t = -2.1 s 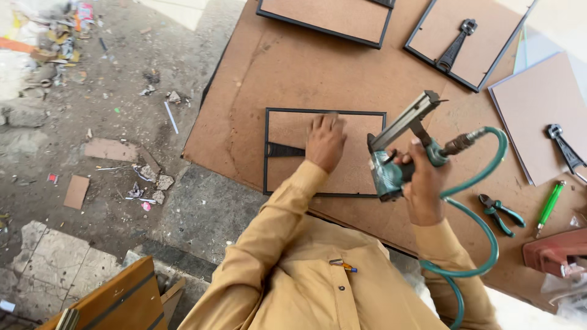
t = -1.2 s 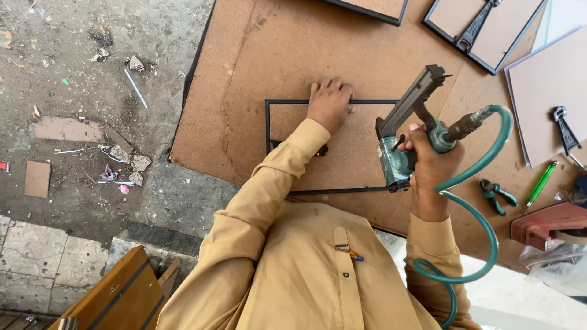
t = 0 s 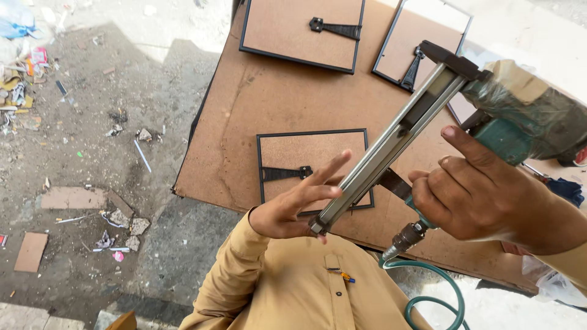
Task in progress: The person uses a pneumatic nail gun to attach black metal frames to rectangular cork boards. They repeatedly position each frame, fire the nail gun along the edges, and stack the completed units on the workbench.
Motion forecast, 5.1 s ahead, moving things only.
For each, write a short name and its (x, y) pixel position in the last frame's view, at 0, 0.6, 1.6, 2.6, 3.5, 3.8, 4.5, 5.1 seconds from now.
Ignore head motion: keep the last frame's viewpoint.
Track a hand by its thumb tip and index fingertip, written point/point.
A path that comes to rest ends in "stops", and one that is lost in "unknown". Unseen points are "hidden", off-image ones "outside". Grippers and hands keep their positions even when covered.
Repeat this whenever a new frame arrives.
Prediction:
pneumatic nail gun: (463, 124) (465, 140) (373, 130) (389, 147) (473, 104) (496, 120) (503, 129) (398, 161)
black picture frame with backing board: (315, 171) (315, 171) (322, 170) (314, 156) stops
left hand: (327, 240)/(337, 194) (334, 247)/(353, 165) (339, 127)/(337, 118) (342, 180)/(356, 146) (279, 195)/(294, 186) (309, 231)/(338, 203) (330, 239)/(342, 175) (335, 206)/(345, 160)
right hand: (422, 174)/(437, 179) (416, 200)/(435, 204) (373, 118)/(373, 122) (380, 174)/(385, 168) (485, 158)/(505, 176) (475, 168)/(495, 183) (469, 181)/(487, 196) (392, 201)/(395, 197)

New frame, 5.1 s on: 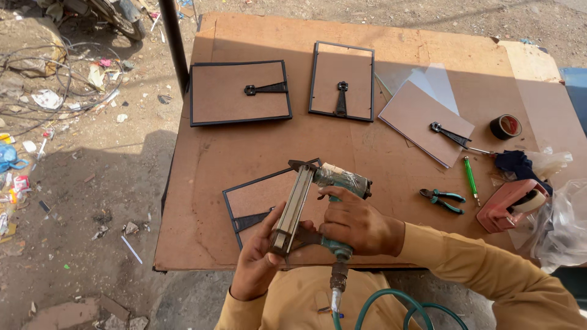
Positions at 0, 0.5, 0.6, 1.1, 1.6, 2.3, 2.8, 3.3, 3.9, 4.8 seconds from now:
pneumatic nail gun: (321, 194) (280, 198) (271, 198) (251, 191) (287, 201) (300, 218) (341, 210) (394, 207) (330, 258) (218, 221)
black picture frame with backing board: (271, 206) (301, 215) (305, 214) (303, 211) (302, 211) (284, 230) (284, 230) (284, 230) (284, 230) (281, 219)
left hand: (275, 248)/(283, 205) (248, 196)/(239, 187) (250, 199)/(241, 190) (247, 197)/(238, 188) (244, 197)/(245, 189) (252, 248)/(241, 225) outside outside/(325, 307) outside/(323, 277) (252, 250)/(236, 253)
right hand: (326, 230)/(327, 225) (281, 193)/(285, 195) (269, 191)/(273, 193) (243, 179)/(251, 180) (289, 191)/(292, 190) (310, 243)/(311, 232) (347, 253)/(352, 253) (398, 271)/(407, 263) (350, 292)/(348, 287) (228, 229)/(238, 223)

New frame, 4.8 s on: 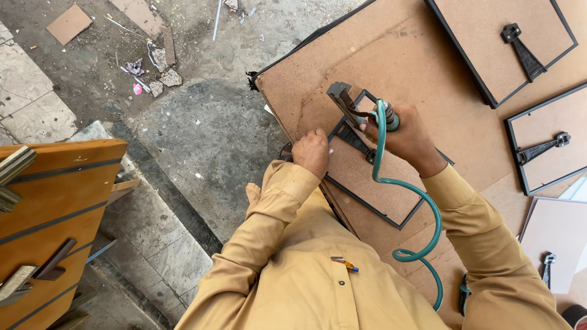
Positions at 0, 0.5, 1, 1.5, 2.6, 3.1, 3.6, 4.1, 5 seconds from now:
pneumatic nail gun: (362, 110) (419, 153) (441, 207) (408, 244) (436, 271) (439, 266) (444, 256) (447, 264) (570, 327)
black picture frame with backing board: (383, 160) (383, 158) (392, 164) (398, 169) outside (585, 135) outside stops
black picture frame with backing board: (503, 39) (503, 39) (503, 39) (503, 39) (503, 39) (503, 39) (524, 25) (527, 30) (368, 164)
left hand: (330, 152)/(318, 139) (345, 144)/(334, 122) (365, 141)/(357, 121) (405, 149)/(412, 120) (527, 122)/(514, 113) (522, 128)/(506, 126) (473, 77)/(461, 87) (494, 85)/(496, 91) (427, 296)/(429, 261)
right hand: (362, 127)/(374, 132) (415, 158)/(421, 161) (444, 216)/(448, 220) (406, 242)/(412, 246) (433, 275)/(432, 277) (439, 271)/(436, 272) (444, 259)/(441, 261) (449, 266)/(446, 269) outside

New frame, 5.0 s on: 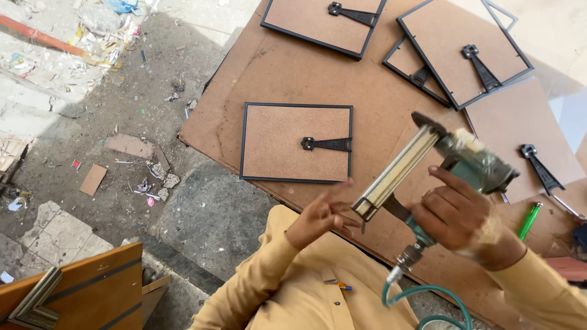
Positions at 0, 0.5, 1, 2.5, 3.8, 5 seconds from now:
pneumatic nail gun: (440, 170) (445, 161) (441, 162) (367, 108) (371, 134) (403, 206)
black picture frame with backing board: (296, 143) (296, 143) (296, 143) (326, 147) (304, 131) (268, 203)
left hand: (341, 215)/(350, 191) (343, 275)/(338, 250) (330, 289)/(315, 229) (347, 105)/(345, 98) (334, 108)/(346, 92) (290, 306)/(326, 224)
right hand: (409, 205)/(417, 206) (406, 212)/(417, 219) (403, 218)/(419, 221) (369, 97)/(372, 101) (362, 151)/(368, 149) (375, 255)/(386, 256)

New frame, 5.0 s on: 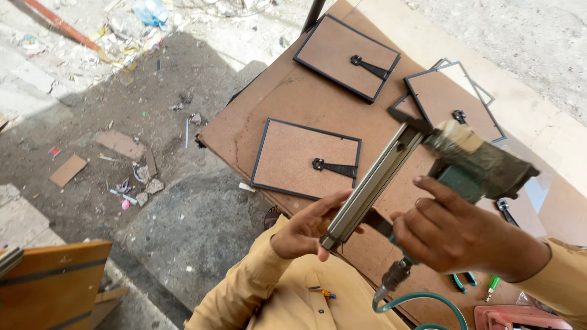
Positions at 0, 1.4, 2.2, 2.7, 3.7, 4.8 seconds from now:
pneumatic nail gun: (433, 174) (309, 104) (309, 108) (308, 108) (365, 65) (383, 114)
black picture frame with backing board: (306, 162) (322, 141) (324, 140) (326, 142) (322, 158) (322, 158)
left hand: (315, 256)/(351, 193) (301, 125)/(300, 116) (298, 122)/(299, 114) (299, 124)/(302, 115) (256, 162)/(275, 113) (274, 206)/(298, 133)
right hand: (400, 217)/(410, 218) (310, 91)/(316, 94) (310, 99)/(314, 102) (311, 96)/(315, 99) (336, 112)/(345, 110) (349, 169)/(357, 167)

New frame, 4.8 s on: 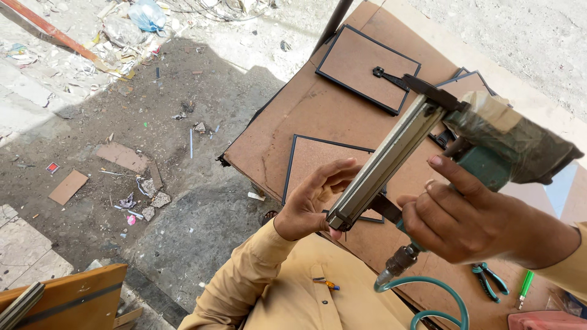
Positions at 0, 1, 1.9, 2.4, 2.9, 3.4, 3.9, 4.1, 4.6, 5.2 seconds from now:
pneumatic nail gun: (449, 151) (343, 132) (362, 149) (371, 153) (450, 131) (488, 164) (436, 198) (375, 184) (302, 142) (293, 135)
black picture frame with backing board: (335, 174) (354, 169) (347, 168) (341, 162) (334, 171) (334, 171) (334, 171) (334, 171) (337, 162) (336, 163)
left hand: (339, 241)/(351, 164) (319, 136)/(315, 128) (317, 146)/(325, 133) (319, 140)/(319, 134) (357, 230)/(358, 196) (335, 286)/(345, 215) (344, 262)/(359, 198) (325, 208)/(345, 189) (296, 164)/(284, 161) (295, 165)/(285, 162)
right hand: (412, 202)/(420, 200) (345, 122)/(346, 125) (367, 143)/(370, 145) (372, 169)/(377, 165) (420, 170)/(428, 173) (449, 209)/(467, 211) (411, 241)/(415, 239) (379, 210)/(385, 203) (307, 150)/(312, 151) (294, 140)/(303, 141)

